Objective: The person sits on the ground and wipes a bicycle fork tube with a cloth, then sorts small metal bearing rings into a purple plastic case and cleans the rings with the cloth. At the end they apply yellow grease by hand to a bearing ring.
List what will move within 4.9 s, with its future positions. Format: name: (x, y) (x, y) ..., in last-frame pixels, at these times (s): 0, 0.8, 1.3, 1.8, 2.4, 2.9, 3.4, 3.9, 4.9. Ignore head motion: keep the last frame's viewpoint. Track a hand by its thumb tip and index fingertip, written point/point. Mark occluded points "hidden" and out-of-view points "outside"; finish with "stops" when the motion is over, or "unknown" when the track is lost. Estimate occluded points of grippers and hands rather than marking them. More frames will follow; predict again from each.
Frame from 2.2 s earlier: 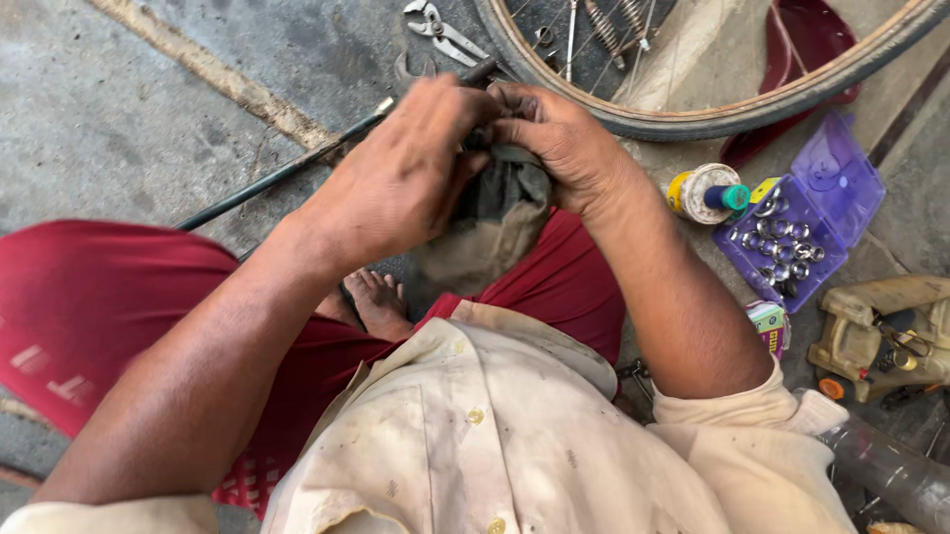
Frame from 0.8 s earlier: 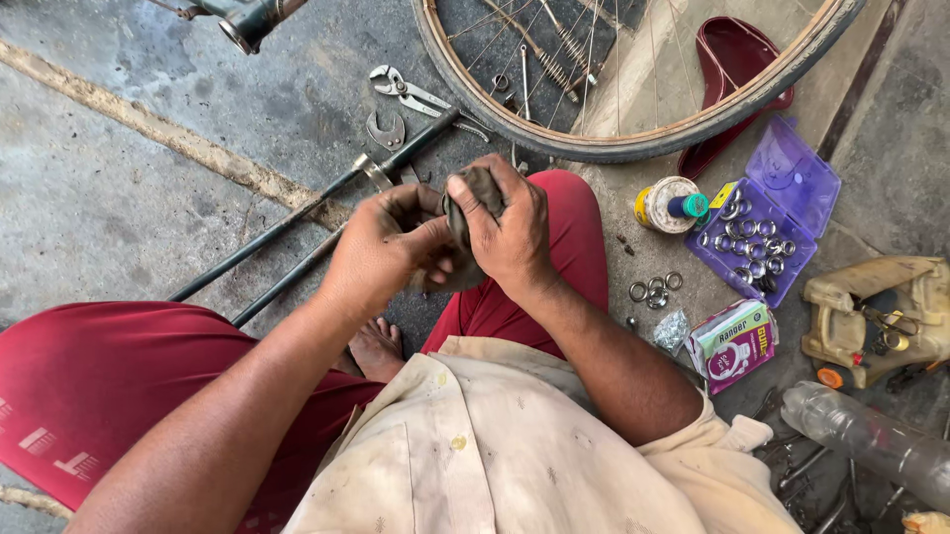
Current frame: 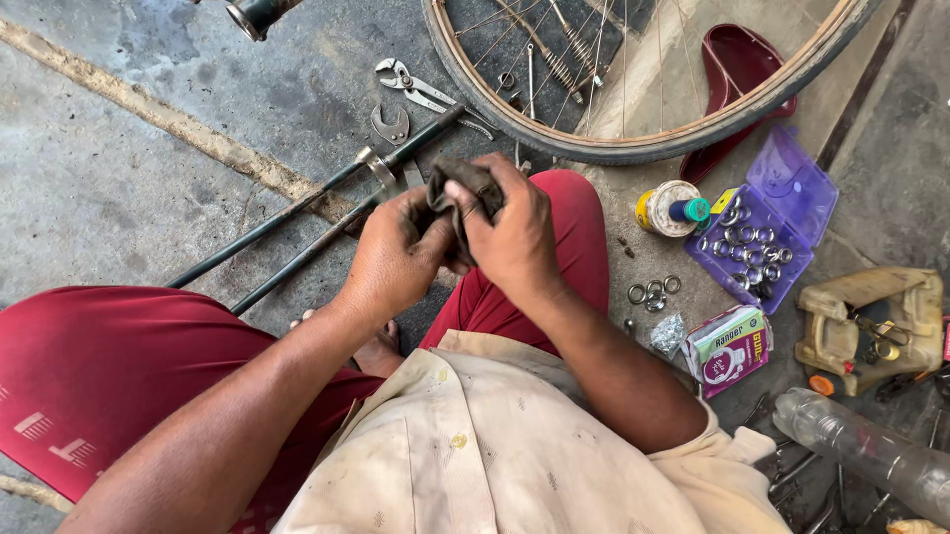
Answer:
dirty olive-green cloth: (460, 196) (351, 109) (335, 107) (385, 183) (447, 172) (454, 212) (428, 221) (439, 222) (436, 190)
left hand: (457, 211)/(462, 214) (316, 116)/(325, 119) (312, 113)/(303, 113) (442, 314)/(447, 318) (385, 159)/(396, 160) (365, 147)/(373, 149) (420, 180)/(414, 181) (422, 188)/(422, 174) (416, 193)/(413, 190)
right hand: (455, 187)/(473, 170) (386, 157)/(398, 153) (385, 234)/(377, 210) (729, 433)/(737, 440) (486, 255)/(509, 228) (488, 177)/(486, 168) (430, 198)/(426, 173) (440, 194)/(436, 188) (441, 209)/(437, 196)

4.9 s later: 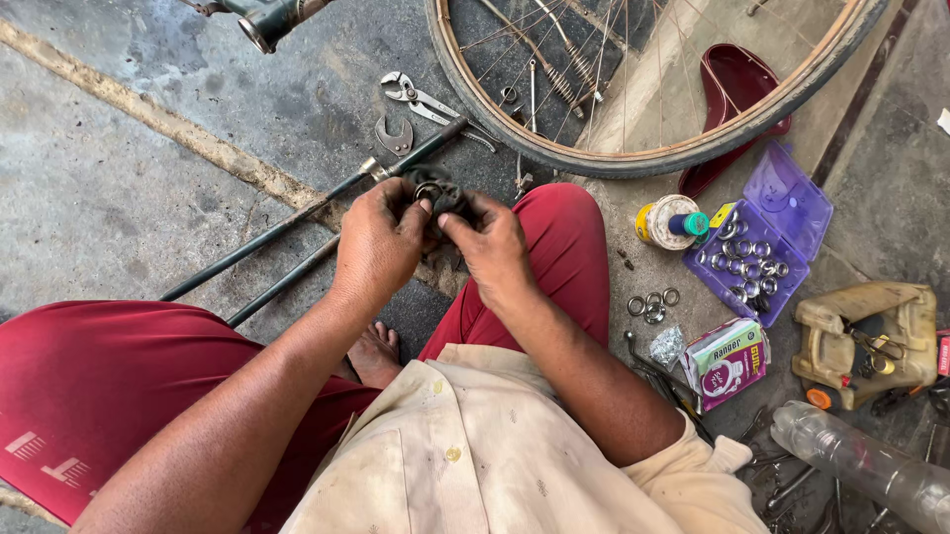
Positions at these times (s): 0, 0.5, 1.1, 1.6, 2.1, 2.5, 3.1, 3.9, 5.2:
dirty olive-green cloth: (441, 200) (451, 222) (456, 225) (466, 217) (464, 229) (464, 232) (447, 247) (434, 222) (408, 215)
steel bearing ring: (427, 194) (444, 198) (441, 206) (437, 203) (448, 210) (452, 211) (443, 210) (430, 207) hidden
left hand: (422, 204)/(419, 200) (434, 207)/(429, 205) (437, 208)/(434, 225) (432, 201)/(451, 228) (448, 211)/(440, 232) (449, 219)/(435, 233) (446, 246)/(433, 251) (430, 204)/(422, 215) (429, 252)/(420, 253)
right hand: (446, 220)/(441, 207) (452, 214)/(457, 200) (466, 196)/(462, 195) (489, 202)/(472, 196) (465, 227)/(466, 223) (465, 226)/(467, 216) (464, 229)/(471, 210) (466, 214)/(457, 194) (456, 246)/(455, 227)

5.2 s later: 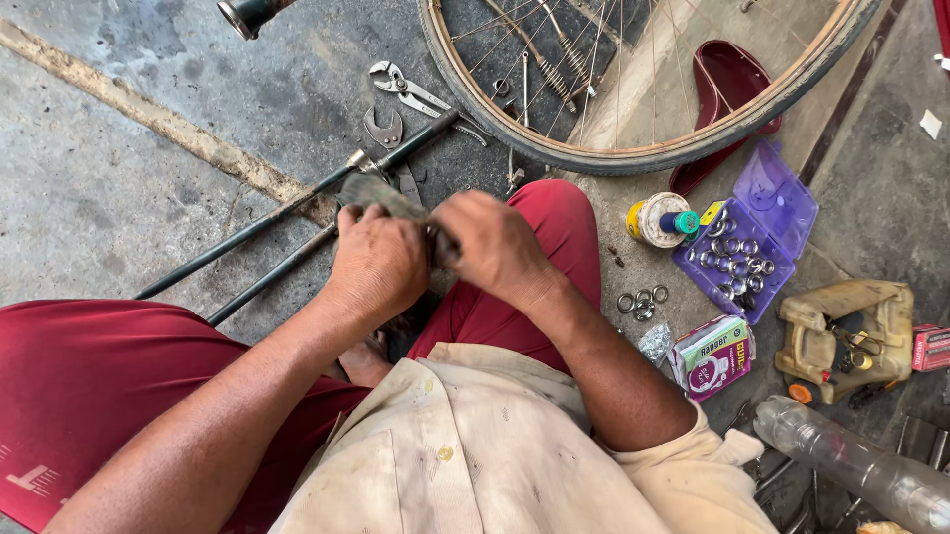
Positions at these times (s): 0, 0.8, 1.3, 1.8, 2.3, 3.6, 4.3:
dirty olive-green cloth: (398, 211) (371, 210) (379, 197) (373, 211) (418, 194) (380, 203) (432, 250)
steel bearing ring: hidden (431, 214) (441, 216) (435, 221) (433, 220) hidden (420, 193)
left hand: (419, 248)/(410, 248) (431, 212)/(426, 227) (439, 237)/(427, 234) (436, 228)/(424, 235) (436, 225)/(427, 244) (439, 246)/(428, 232) (415, 190)/(427, 200)
right hand: (447, 242)/(446, 223) (442, 221)/(435, 216) (454, 224)/(457, 209) (444, 229)/(446, 223) (496, 174)/(490, 171) (450, 237)/(452, 212) (499, 187)/(494, 177)

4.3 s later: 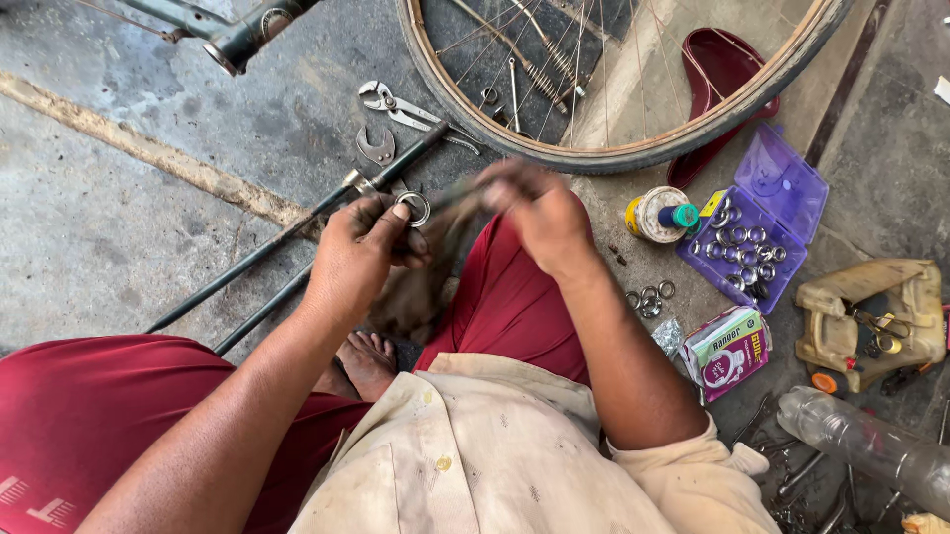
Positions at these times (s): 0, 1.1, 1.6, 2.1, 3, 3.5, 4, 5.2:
dirty olive-green cloth: (427, 264) (413, 235) (420, 244) (404, 229) (399, 216) (453, 210) (434, 203) (407, 220)
steel bearing ring: (411, 209) (427, 209) (432, 208) (404, 186) (348, 142) (357, 155) (366, 168) hidden
left hand: (405, 206)/(419, 215) (421, 216)/(424, 216) (423, 215)/(423, 211) (438, 250)/(436, 244) (325, 147)/(341, 144) (368, 183)/(365, 175) (354, 168)/(357, 166) (402, 228)/(400, 216)
right hand: (488, 197)/(483, 188) (438, 219)/(434, 209) (443, 216)/(439, 204) (449, 230)/(444, 216) (414, 267)/(418, 223) (513, 176)/(485, 171) (519, 146)/(507, 156) (437, 217)/(422, 187)

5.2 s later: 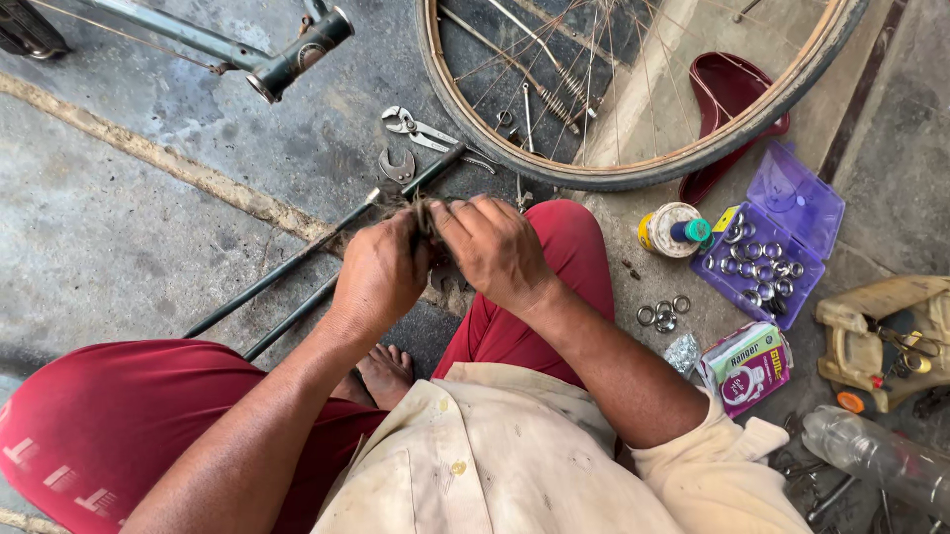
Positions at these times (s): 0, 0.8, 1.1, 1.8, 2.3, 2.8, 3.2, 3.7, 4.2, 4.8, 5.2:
dirty olive-green cloth: (426, 234) (427, 221) (437, 222) (441, 227) (449, 258) (443, 254) (444, 261) (447, 259) (445, 261) (446, 261) (453, 246)
left hand: (422, 242)/(420, 230) (431, 250)/(420, 237) (438, 250)/(426, 236) (434, 252)/(426, 233) (431, 236)/(424, 230) (431, 246)/(422, 226) (438, 250)/(426, 239) (437, 241)/(426, 226) (439, 241)/(428, 229) (437, 235)/(426, 228) (429, 216)/(437, 225)
right hand: (455, 232)/(441, 204) (450, 239)/(447, 209) (448, 232)/(453, 213) (448, 236)/(453, 216) (475, 218)/(466, 201) (460, 233)/(447, 210) (453, 247)/(451, 223) (453, 232)/(453, 219) (455, 236)/(456, 221) (453, 230)/(456, 221) (488, 205)/(488, 202)

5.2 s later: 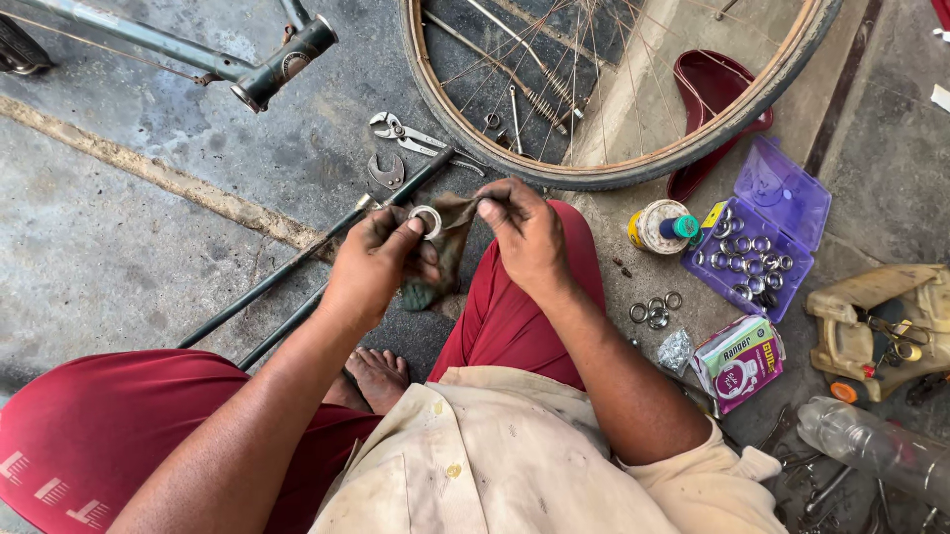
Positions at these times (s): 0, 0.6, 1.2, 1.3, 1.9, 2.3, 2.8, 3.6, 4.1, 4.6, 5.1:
dirty olive-green cloth: (442, 249) (434, 264) (435, 259) (435, 257) (435, 263) (434, 259) (436, 263) (434, 266) (428, 262) (436, 263) (445, 251)
steel bearing ring: (425, 223) (426, 232) (433, 233) (434, 235) (436, 226) hidden hidden (416, 220) (405, 213) (424, 225) (438, 232)
left hand: (417, 220)/(426, 228) (426, 239)/(428, 237) (434, 250)/(430, 243) (433, 254)/(427, 242) (426, 248)/(423, 231) (422, 255)/(414, 242) (423, 258)/(414, 249) (411, 231)/(403, 226) (401, 214)/(402, 218) (421, 224)/(422, 222) (430, 236)/(422, 179)
right hand: (476, 208)/(476, 204) (439, 236)/(437, 220) (446, 238)/(452, 227) (446, 244)/(451, 229) (443, 233)/(438, 228) (449, 241)/(444, 229) (452, 251)/(446, 239) (429, 239)/(426, 233) (452, 240)/(451, 233) (467, 224)/(464, 216) (475, 211)/(475, 205)

